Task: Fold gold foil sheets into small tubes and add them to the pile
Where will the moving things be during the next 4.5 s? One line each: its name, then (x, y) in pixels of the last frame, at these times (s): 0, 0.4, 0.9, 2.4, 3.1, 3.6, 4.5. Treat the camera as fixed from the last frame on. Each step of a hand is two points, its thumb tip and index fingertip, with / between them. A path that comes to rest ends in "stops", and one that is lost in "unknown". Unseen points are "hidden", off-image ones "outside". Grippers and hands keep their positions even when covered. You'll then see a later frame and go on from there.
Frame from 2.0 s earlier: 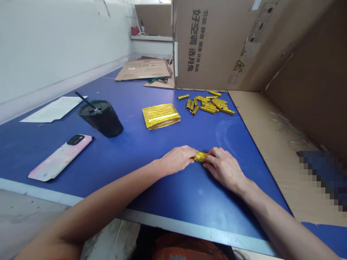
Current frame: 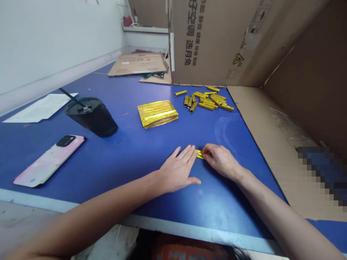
folded gold foil strip: (198, 154) (198, 154) (200, 158) (197, 162) (194, 163) (195, 158) (193, 157)
left hand: (201, 181)/(197, 153) (201, 184)/(196, 156) (203, 200)/(201, 166) (199, 209)/(197, 170) (199, 208)/(197, 169) (197, 188)/(194, 157) (194, 186)/(191, 155)
right hand: (206, 154)/(203, 156) (206, 153)/(205, 154) (205, 152)/(204, 143) (200, 182)/(198, 158) unknown

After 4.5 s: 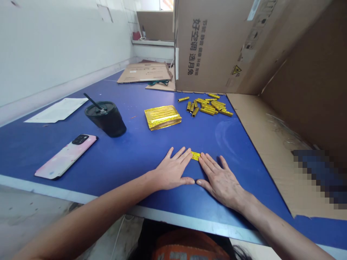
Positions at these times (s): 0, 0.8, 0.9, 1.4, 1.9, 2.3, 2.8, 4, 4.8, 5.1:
left hand: (196, 182)/(193, 154) (192, 169)/(196, 148) (196, 171)/(197, 148) (197, 171)/(196, 148) (200, 201)/(196, 165) (197, 199)/(195, 164) (199, 197)/(196, 162) unknown
right hand: (197, 180)/(198, 159) (196, 187)/(198, 164) (196, 187)/(198, 164) (197, 184)/(199, 163) (205, 171)/(204, 153) (197, 180)/(195, 157) (197, 178)/(194, 156) (206, 173)/(206, 155) (208, 158)/(203, 146) (207, 156)/(202, 150)

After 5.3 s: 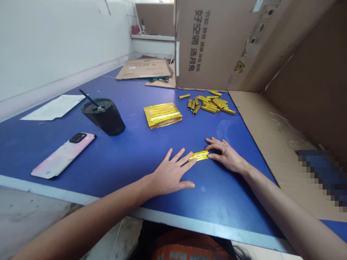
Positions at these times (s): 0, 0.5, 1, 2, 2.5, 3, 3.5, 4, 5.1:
right hand: (207, 154)/(204, 151) (206, 154)/(206, 152) (206, 159)/(202, 151) (207, 158)/(202, 153) (206, 165)/(200, 157) (202, 176)/(199, 155) (203, 173)/(200, 156) (206, 171)/(201, 158) (206, 153)/(204, 157)

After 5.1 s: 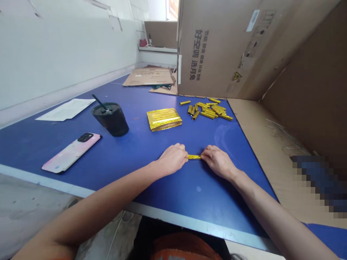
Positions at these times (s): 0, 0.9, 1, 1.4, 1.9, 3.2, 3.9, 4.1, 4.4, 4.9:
folded gold foil strip: (194, 157) (197, 153) (200, 151) (198, 152) (198, 151) (193, 147) (195, 150) stops
left hand: (187, 159)/(185, 161) (190, 154)/(189, 152) (192, 152)/(191, 150) (195, 152)/(197, 148) (198, 150)/(192, 153) (204, 150)/(197, 152) (197, 139)/(196, 152) (195, 145)/(196, 145) (201, 150)/(202, 147) (197, 139)/(192, 147)
right hand: (203, 156)/(201, 160) (201, 155)/(204, 155) (203, 152)/(203, 151) (205, 149)/(206, 160) (203, 152)/(205, 162) (199, 151)/(200, 163) (199, 155)/(204, 165) (201, 152)/(203, 160) (199, 154)/(201, 164) (200, 153)/(202, 163)

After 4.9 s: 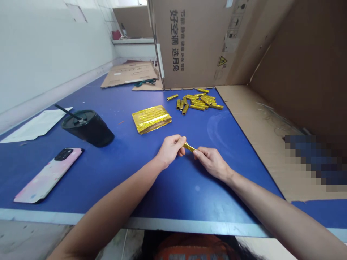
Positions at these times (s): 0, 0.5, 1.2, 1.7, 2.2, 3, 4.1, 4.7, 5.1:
folded gold foil strip: (189, 147) (191, 151) (189, 148) (192, 150) (190, 148) (197, 138) (196, 137) (191, 139) (187, 136)
dark lidded cup with straw: (90, 129) (90, 129) (90, 129) (90, 129) (90, 129) (90, 129) (176, 190) (188, 184) (185, 184)
left hand: (188, 136)/(185, 146) (193, 153)/(198, 153) (186, 140)/(186, 145) (192, 149)/(192, 153) (188, 143)/(185, 149) unknown
right hand: (194, 151)/(197, 161) (193, 154)/(196, 163) (194, 154)/(200, 161) (193, 153)/(196, 161) (193, 152)/(197, 161) (199, 143)/(201, 153) (199, 142)/(200, 152) (193, 141)/(195, 152) (190, 139)/(192, 145)

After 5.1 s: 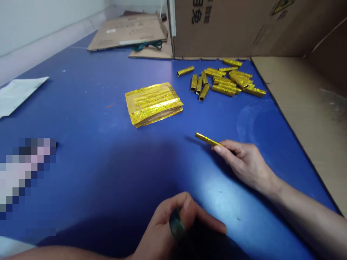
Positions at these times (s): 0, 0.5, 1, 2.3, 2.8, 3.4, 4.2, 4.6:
folded gold foil strip: (209, 140) (198, 134) (195, 128) (198, 127) (198, 121) (198, 122) (199, 125) (201, 125)
dark lidded cup with straw: (209, 246) (206, 232) (213, 228) stops
left hand: (200, 195)/(215, 227) (204, 188)/(206, 211) (185, 155)/(194, 144) (206, 160)/(196, 128) (204, 153)/(195, 122) (203, 152)/(194, 123) (206, 159)/(200, 127) (205, 156)/(197, 127)
right hand: (216, 148)/(215, 156) (206, 135)/(202, 129) (206, 130)/(200, 125) (200, 147)/(201, 127) (194, 145)/(195, 122) (200, 137)/(202, 122) (197, 141)/(194, 124) (205, 139)/(207, 126)

